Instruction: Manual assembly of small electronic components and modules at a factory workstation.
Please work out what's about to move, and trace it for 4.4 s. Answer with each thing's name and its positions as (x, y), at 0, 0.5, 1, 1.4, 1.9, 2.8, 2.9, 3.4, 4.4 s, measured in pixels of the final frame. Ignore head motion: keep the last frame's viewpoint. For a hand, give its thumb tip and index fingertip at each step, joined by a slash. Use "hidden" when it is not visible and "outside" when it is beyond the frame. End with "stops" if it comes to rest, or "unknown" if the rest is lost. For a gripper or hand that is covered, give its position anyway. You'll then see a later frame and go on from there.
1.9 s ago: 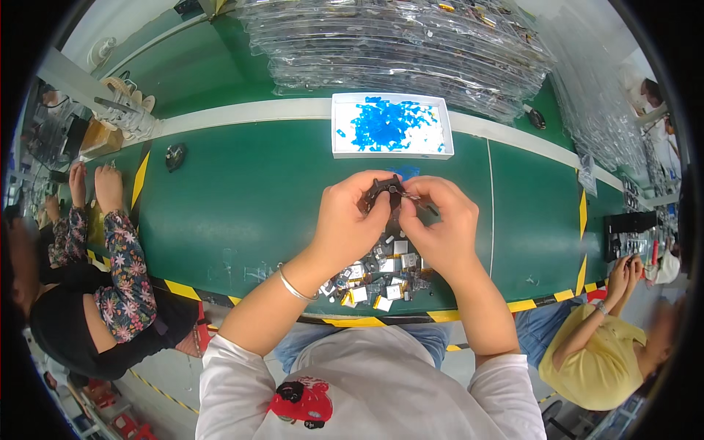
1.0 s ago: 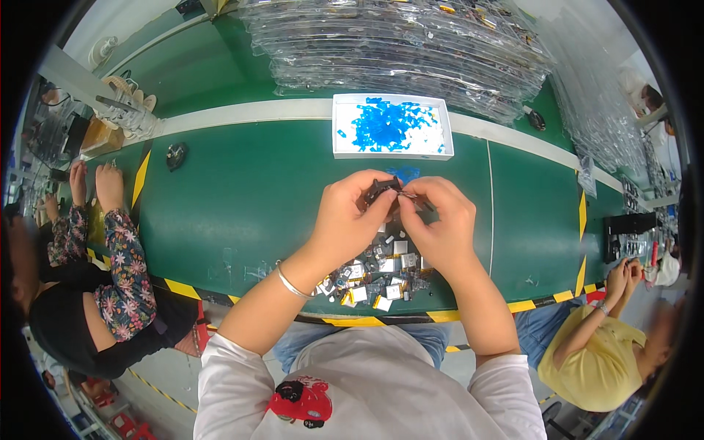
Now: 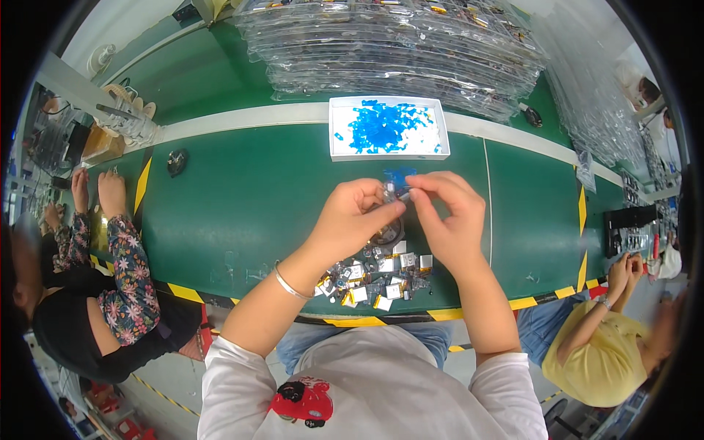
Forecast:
round black watch case: (385, 229) (375, 214) (368, 212) (380, 212) (385, 206) (386, 214) (444, 197) (569, 211) (569, 211)
small circuit module with battery: (393, 192) (373, 177) (366, 174) (383, 175) (398, 181) (442, 191) (447, 193) (572, 198) (572, 198)
small circuit module with battery: hidden hidden hidden hidden hidden hidden hidden (397, 211) (400, 196)
left hand: (397, 207)/(398, 204) (386, 188)/(390, 186) (380, 183)/(381, 185) (388, 191)/(394, 185) (392, 203)/(404, 182) (390, 202)/(397, 188) (383, 199)/(390, 177) (384, 215)/(384, 210) (395, 206)/(396, 204)
right hand: (418, 191)/(415, 179) (405, 199)/(404, 196) (431, 187)/(423, 180) (405, 199)/(409, 188) (405, 200)/(407, 192) (414, 193)/(412, 185) (468, 182)/(468, 178) (408, 214)/(408, 200) (411, 194)/(408, 186)

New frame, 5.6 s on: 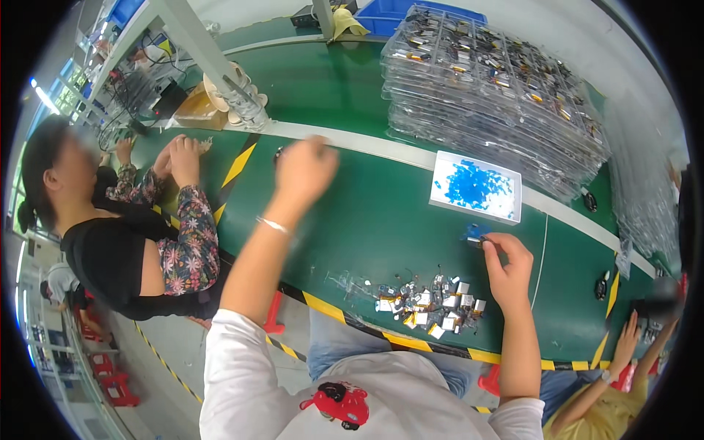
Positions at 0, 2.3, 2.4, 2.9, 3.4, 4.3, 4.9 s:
round black watch case: (279, 156) (466, 239) (461, 236) (464, 239) (466, 246) (453, 254) (446, 247)
small circuit module with battery: (477, 240) (475, 262) (469, 260) (479, 250) (477, 253) (456, 225) (449, 218)
left hand: (332, 159)/(323, 151) (471, 238)/(479, 233) (467, 235)/(474, 230) (464, 234)/(473, 231) (467, 241)/(471, 239) (469, 238)/(472, 235) (461, 225)/(461, 228)

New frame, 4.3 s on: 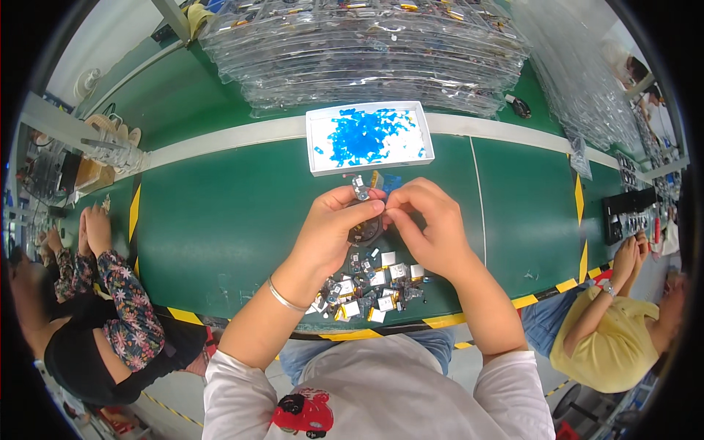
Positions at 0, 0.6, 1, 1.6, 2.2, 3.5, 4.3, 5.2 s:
round black watch case: (364, 228) (358, 222) (379, 220) (387, 221) (376, 220) (553, 221) stops
small circuit module with battery: (364, 187) (355, 182) (385, 183) (408, 191) (390, 189) (553, 204) stops
left hand: (377, 203)/(380, 197) (363, 190)/(365, 193) (379, 212)/(389, 191) (385, 220)/(395, 192) (372, 206)/(382, 199) outside unknown
right hand: (396, 209)/(396, 205) (413, 201)/(408, 191) (405, 207)/(407, 196) (399, 215)/(398, 209) (416, 200)/(407, 191) outside/(557, 367) unknown

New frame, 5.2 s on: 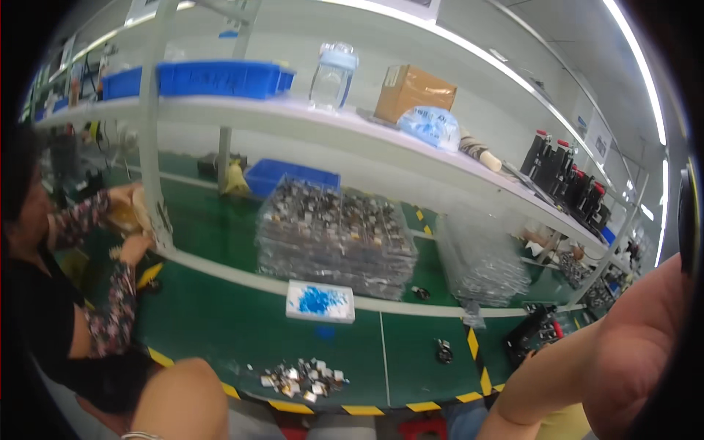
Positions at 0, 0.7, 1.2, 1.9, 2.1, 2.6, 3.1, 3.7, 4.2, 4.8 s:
round black watch case: (151, 287) (151, 287) (151, 287) (206, 325) (228, 337) (246, 334) stops
small circuit module with battery: hidden hidden hidden hidden hidden (304, 355) (296, 361) (284, 365) (304, 362) (299, 375)
right hand: (621, 349)/(622, 242) (568, 394)/(544, 333) outside/(384, 433) (372, 418)/(373, 411) (314, 364)/(312, 358) (313, 364)/(313, 359) (302, 363)/(302, 341) (313, 359)/(308, 344) (305, 359)/(302, 353) (339, 327)/(339, 326)

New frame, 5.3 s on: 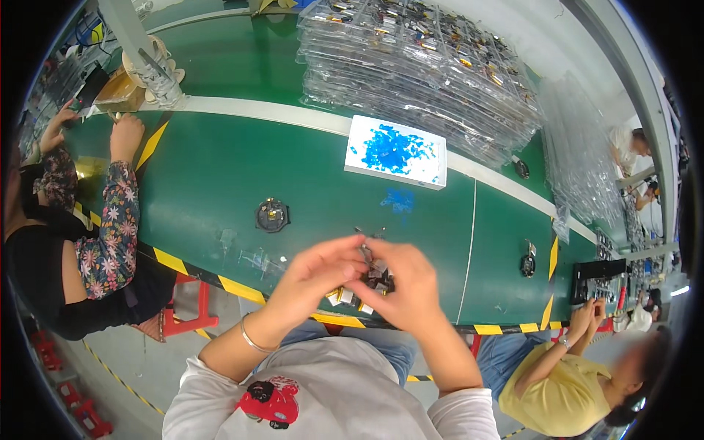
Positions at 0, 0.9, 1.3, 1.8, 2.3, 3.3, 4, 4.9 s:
round black watch case: (272, 216) (339, 272) (342, 278) (343, 281) (339, 277) (356, 286) hidden (383, 307)
small circuit module with battery: (367, 260) (378, 290) (379, 293) (371, 293) (374, 293) (386, 296) hidden hidden
left hand: (350, 267)/(361, 239) (341, 270)/(353, 253) (340, 278)/(352, 265) (352, 281)/(359, 270) (352, 276)/(353, 270) (359, 281)/(363, 276) (371, 318)/(372, 315) (376, 272)/(381, 282)
right hand: (374, 265)/(376, 249) (366, 291)/(372, 283) (367, 290)/(371, 284) (369, 292)/(371, 288) (366, 288)/(369, 284) (379, 295)/(383, 290) (385, 321)/(384, 308) (401, 299)/(409, 286)

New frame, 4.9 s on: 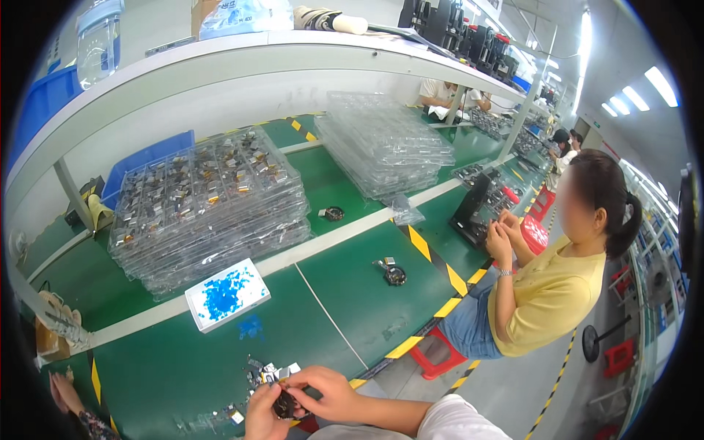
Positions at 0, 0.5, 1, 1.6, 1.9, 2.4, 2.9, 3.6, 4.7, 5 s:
round black watch case: (285, 403) (278, 404) (247, 382) (241, 385) (239, 381) (238, 390) (229, 372) (259, 370) (251, 372) (284, 378)
small circuit module with battery: hidden hidden (234, 364) (236, 363) (237, 362) (227, 362) (215, 345) (255, 346) (250, 346) hidden
left hand: (271, 383)/(282, 386) (273, 387)/(285, 382) (244, 371)/(250, 367) (244, 373)/(251, 369) (244, 372)/(252, 366) (232, 364)/(238, 366) (225, 349)/(229, 352) (254, 370)/(259, 352) (251, 359)/(255, 355) (293, 375)/(292, 366)
right hand: (294, 389)/(288, 379) (289, 401)/(281, 387) (260, 378)/(253, 367) (253, 376)/(246, 366) (248, 364)/(245, 358) (277, 337)/(269, 331) (276, 334)/(274, 326) (273, 361)/(266, 352) (281, 359)/(273, 355) (295, 363)/(291, 356)

